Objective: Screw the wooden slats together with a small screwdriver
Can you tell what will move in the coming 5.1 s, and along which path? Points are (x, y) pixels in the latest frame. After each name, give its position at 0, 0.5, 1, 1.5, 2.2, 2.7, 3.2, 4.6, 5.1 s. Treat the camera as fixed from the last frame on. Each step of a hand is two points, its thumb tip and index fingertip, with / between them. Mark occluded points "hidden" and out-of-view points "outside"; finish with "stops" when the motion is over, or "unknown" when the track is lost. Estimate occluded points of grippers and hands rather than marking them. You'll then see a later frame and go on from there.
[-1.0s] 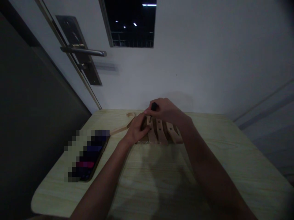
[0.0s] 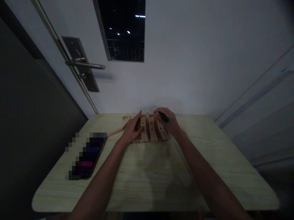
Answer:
small black-handled screwdriver: (163, 116) (157, 115) (157, 115) (157, 114) (151, 113) (155, 115) (156, 115) (160, 116) (160, 117)
wooden slat assembly: (150, 130) (151, 129) (150, 129) (151, 129) (152, 129) (149, 129) (151, 131) (156, 133) (156, 133)
left hand: (146, 127)/(141, 111) (145, 127)/(141, 111) (145, 127)/(141, 111) (145, 127)/(141, 111) (144, 124)/(141, 111) (131, 122)/(133, 117) (130, 124)/(134, 119) (137, 119)/(139, 120) (134, 117)/(136, 113)
right hand: (155, 115)/(155, 115) (151, 115)/(152, 115) (150, 117)/(152, 115) (149, 115)/(152, 114) (143, 116)/(145, 115) (150, 117)/(151, 115) (152, 118)/(153, 117) (156, 119)/(156, 119) (158, 121)/(157, 119)

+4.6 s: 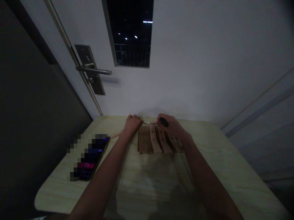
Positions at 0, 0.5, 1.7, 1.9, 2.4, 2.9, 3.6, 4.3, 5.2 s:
small black-handled screwdriver: (163, 122) (163, 123) (172, 126) (171, 128) (182, 129) (174, 129) (172, 130) (171, 130) (156, 119)
wooden slat assembly: (158, 139) (158, 139) (155, 134) stops
left hand: (140, 123)/(142, 124) (137, 120)/(139, 117) (144, 126)/(147, 126) (144, 127)/(147, 128) (144, 127)/(146, 125) (146, 129)/(150, 130) (148, 130)/(150, 129) (148, 132)/(150, 131) (147, 133)/(148, 127)
right hand: (159, 124)/(159, 124) (161, 126)/(159, 124) (165, 122)/(164, 125) (164, 125)/(163, 126) (173, 124)/(170, 127) (166, 128)/(164, 130) (163, 129)/(166, 128) (163, 130)/(165, 127) (150, 122)/(154, 123)

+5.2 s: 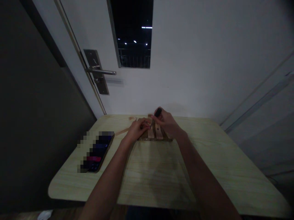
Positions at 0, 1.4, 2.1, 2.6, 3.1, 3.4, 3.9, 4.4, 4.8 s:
small black-handled screwdriver: (158, 114) (153, 114) stops
right hand: (152, 117)/(156, 118) (149, 119)/(150, 114) (152, 113)/(150, 107) (150, 114)/(149, 109) (152, 114)/(149, 109) (151, 114)/(149, 109) (151, 111)/(147, 108) (150, 112)/(150, 109) (151, 113)/(148, 109)

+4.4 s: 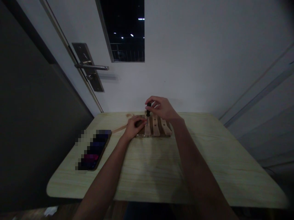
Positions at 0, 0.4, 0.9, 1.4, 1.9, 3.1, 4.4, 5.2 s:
right hand: (146, 108)/(146, 106) (147, 109)/(144, 105) (149, 110)/(141, 106) (149, 110)/(144, 106) (147, 112)/(140, 108) (143, 110)/(143, 108) (145, 109)/(141, 107) (142, 112)/(141, 110)

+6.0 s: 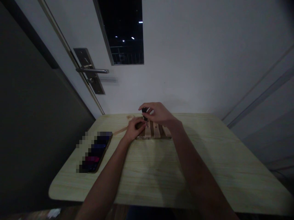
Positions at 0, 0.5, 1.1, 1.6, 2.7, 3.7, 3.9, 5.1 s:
right hand: (144, 114)/(138, 111) (143, 112)/(139, 107) (144, 113)/(142, 111) (148, 112)/(141, 109) (144, 113)/(146, 111) (144, 114)/(142, 113) (147, 115)/(141, 113) (142, 115)/(144, 112)

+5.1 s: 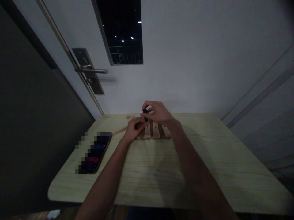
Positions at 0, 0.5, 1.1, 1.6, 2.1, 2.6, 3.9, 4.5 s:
right hand: (142, 115)/(143, 112) (144, 114)/(140, 115) (146, 114)/(139, 110) (144, 114)/(141, 112) (142, 115)/(142, 111) (141, 115)/(143, 113) (142, 115)/(140, 115) (146, 114)/(138, 109)

